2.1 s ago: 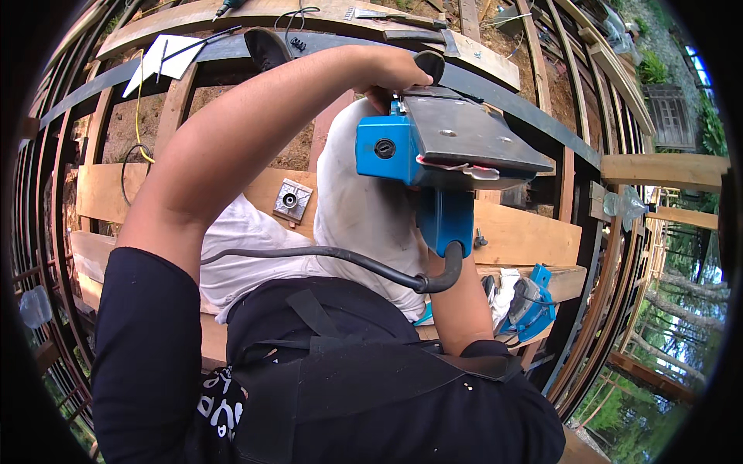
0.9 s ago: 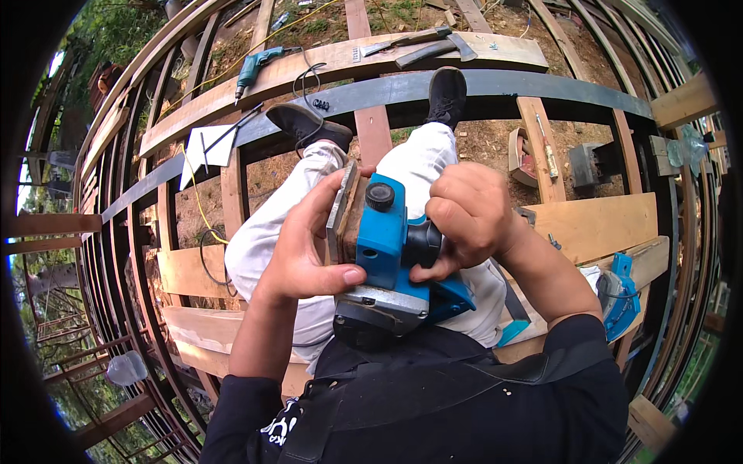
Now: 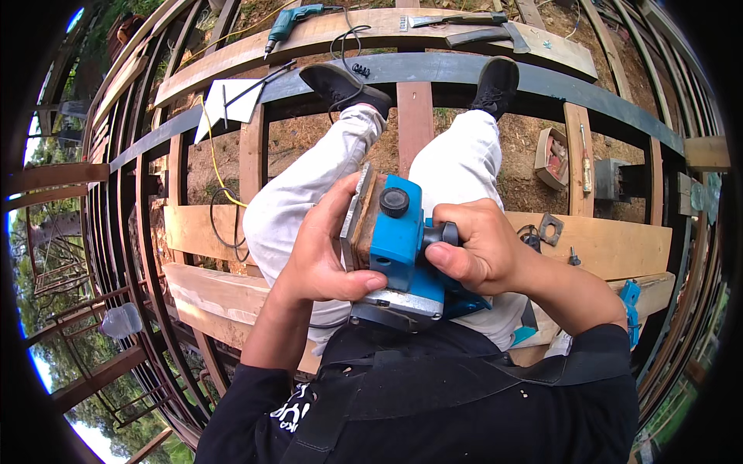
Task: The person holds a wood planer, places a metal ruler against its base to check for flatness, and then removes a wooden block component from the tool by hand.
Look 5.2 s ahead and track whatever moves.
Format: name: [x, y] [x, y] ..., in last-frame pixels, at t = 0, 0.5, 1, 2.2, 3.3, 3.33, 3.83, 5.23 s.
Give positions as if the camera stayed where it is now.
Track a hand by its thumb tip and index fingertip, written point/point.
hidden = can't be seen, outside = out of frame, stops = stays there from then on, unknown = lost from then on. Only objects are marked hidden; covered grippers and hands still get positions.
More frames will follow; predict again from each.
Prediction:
blue electric wood planer: [397, 253] [402, 258] [405, 263] [417, 272] [419, 274] [420, 272] [420, 276] [525, 211]
left hand: [382, 280]/[378, 179] [387, 300]/[376, 180] [397, 304]/[382, 180] [404, 304]/[390, 185] [409, 310]/[396, 190] [409, 310]/[396, 190] [409, 311]/[398, 191] [519, 107]/[510, 113]
right hand: [426, 267]/[448, 244] [426, 278]/[457, 251] [427, 298]/[468, 254] [448, 282]/[470, 262] [451, 287]/[474, 270] [450, 291]/[473, 266] [446, 299]/[476, 267] [541, 215]/[484, 188]

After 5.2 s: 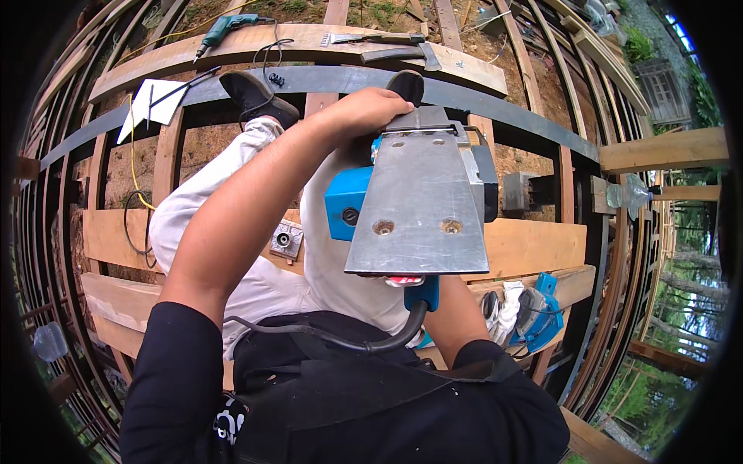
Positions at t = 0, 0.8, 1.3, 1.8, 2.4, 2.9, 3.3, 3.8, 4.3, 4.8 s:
blue electric wood planer: [416, 197] [412, 183] [389, 179] [377, 193] [305, 231] [203, 220] [131, 167] [212, 177] [231, 192] [235, 169]
metal square ruler with teal handle: [425, 339] [425, 339] [425, 339] [425, 339] [425, 339] [425, 339] [430, 332] [529, 235] [287, 93] [233, 75]
left hand: [413, 106]/[406, 115] [404, 108]/[399, 117] [402, 108]/[397, 114] [357, 131]/[363, 128] [336, 253]/[370, 250] [273, 211]/[292, 206] [188, 133]/[206, 130] [178, 193]/[195, 182] [204, 218]/[223, 209] [199, 204]/[225, 189]
right hand: [425, 191]/[370, 171] [423, 174]/[385, 162] [435, 165]/[404, 152] [437, 147]/[412, 132] [366, 105]/[315, 125] [460, 197]/[426, 194] [425, 296]/[432, 285] [545, 229]/[531, 215] [342, 170]/[341, 174] [305, 157]/[320, 104]

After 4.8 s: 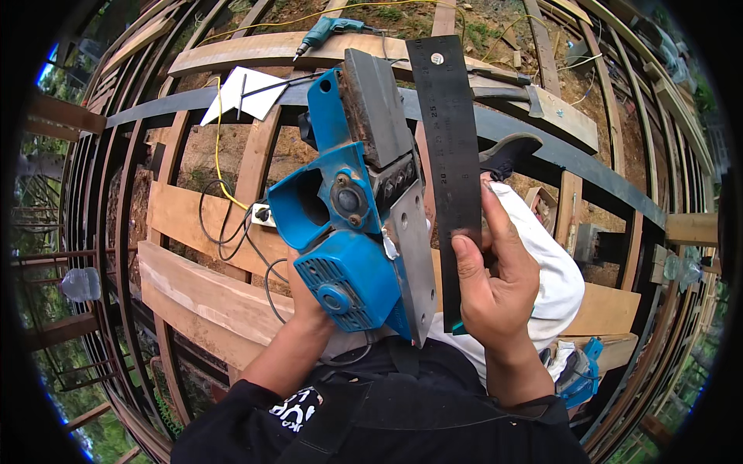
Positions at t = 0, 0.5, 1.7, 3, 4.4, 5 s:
blue electric wood planer: [360, 209] [366, 225] [362, 230] [333, 216] [333, 241] [352, 247]
metal square ruler with teal handle: [453, 180] [443, 206] [438, 255] [479, 317] [443, 187] [499, 210]
left hand: [317, 237]/[345, 225] [347, 243]/[351, 219] [319, 241]/[344, 213] [303, 252]/[314, 243] [318, 287]/[330, 265] [329, 313]/[337, 292]
right hand: [462, 241]/[485, 191] [449, 267]/[470, 214] [443, 264]/[466, 212] [472, 342]/[487, 306] [524, 277]/[486, 247] [483, 316]/[480, 265]

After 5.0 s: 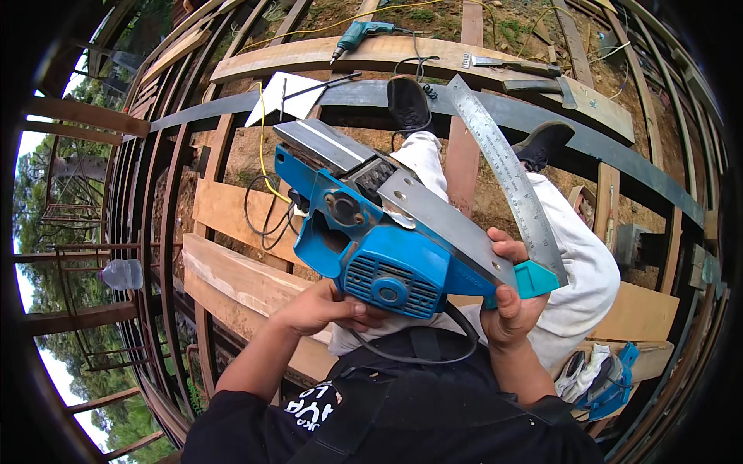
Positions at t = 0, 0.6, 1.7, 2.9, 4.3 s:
blue electric wood planer: [377, 226] [372, 245] [363, 241] [369, 236] [355, 242]
metal square ruler with teal handle: [511, 180] [464, 161] [417, 178] [429, 174] [399, 199]
left hand: [356, 292]/[366, 275] [248, 200]/[279, 161] [253, 167]/[296, 143] [260, 163]/[302, 140] [258, 179]/[286, 169]
right hand: [501, 293]/[503, 244] [565, 239]/[531, 220] [528, 225]/[521, 206] [528, 226]/[522, 209] [532, 238]/[515, 204]

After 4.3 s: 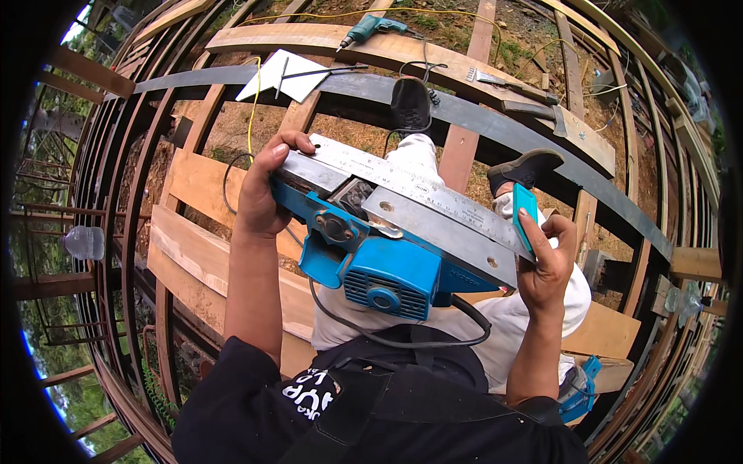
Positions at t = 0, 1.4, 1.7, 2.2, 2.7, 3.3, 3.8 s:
metal square ruler with teal handle: [424, 195] [417, 175] [410, 173] [411, 171] [417, 175] [416, 170] [414, 165]
left hand: [276, 148]/[306, 143] [279, 125]/[298, 121] [294, 118]/[305, 118] [297, 115]/[314, 116] [290, 116]/[317, 115] [308, 113]/[321, 113] [304, 111]/[320, 112]
right hand: [529, 249]/[522, 217] [534, 224]/[541, 198] [535, 228]/[541, 201] [530, 233]/[544, 207] [529, 235]/[537, 212] stops

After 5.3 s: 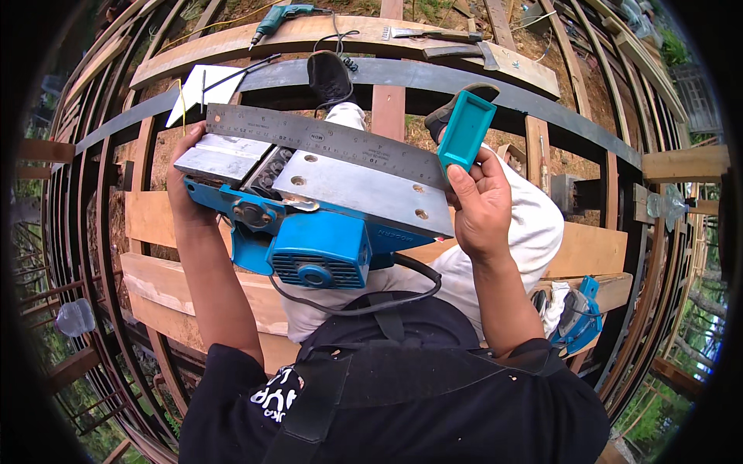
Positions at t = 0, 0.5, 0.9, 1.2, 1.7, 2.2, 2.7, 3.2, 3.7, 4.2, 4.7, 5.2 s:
metal square ruler with teal handle: [337, 142] [333, 141] [327, 138] [329, 129] [311, 158] [313, 154] [310, 152] [307, 149] [306, 150] [304, 150] [334, 122] [315, 139]
left hand: [193, 130]/[212, 117] [196, 128]/[216, 116] [196, 126]/[214, 119] [184, 131]/[216, 119] [175, 140]/[214, 120] [183, 130]/[212, 116] [182, 134]/[209, 122] [182, 132]/[209, 122] [183, 134]/[210, 122] [182, 138]/[211, 120] [166, 156]/[212, 123] [161, 183]/[200, 143]
right hand: [455, 166]/[456, 147] [458, 166]/[460, 147] [460, 167]/[463, 145] [488, 181]/[490, 152] [488, 192]/[492, 160] [495, 196]/[499, 161] [491, 193]/[495, 162] [493, 197]/[496, 162] [492, 198]/[495, 161] [488, 199]/[492, 165] [473, 160]/[472, 134] [468, 134]/[458, 117]

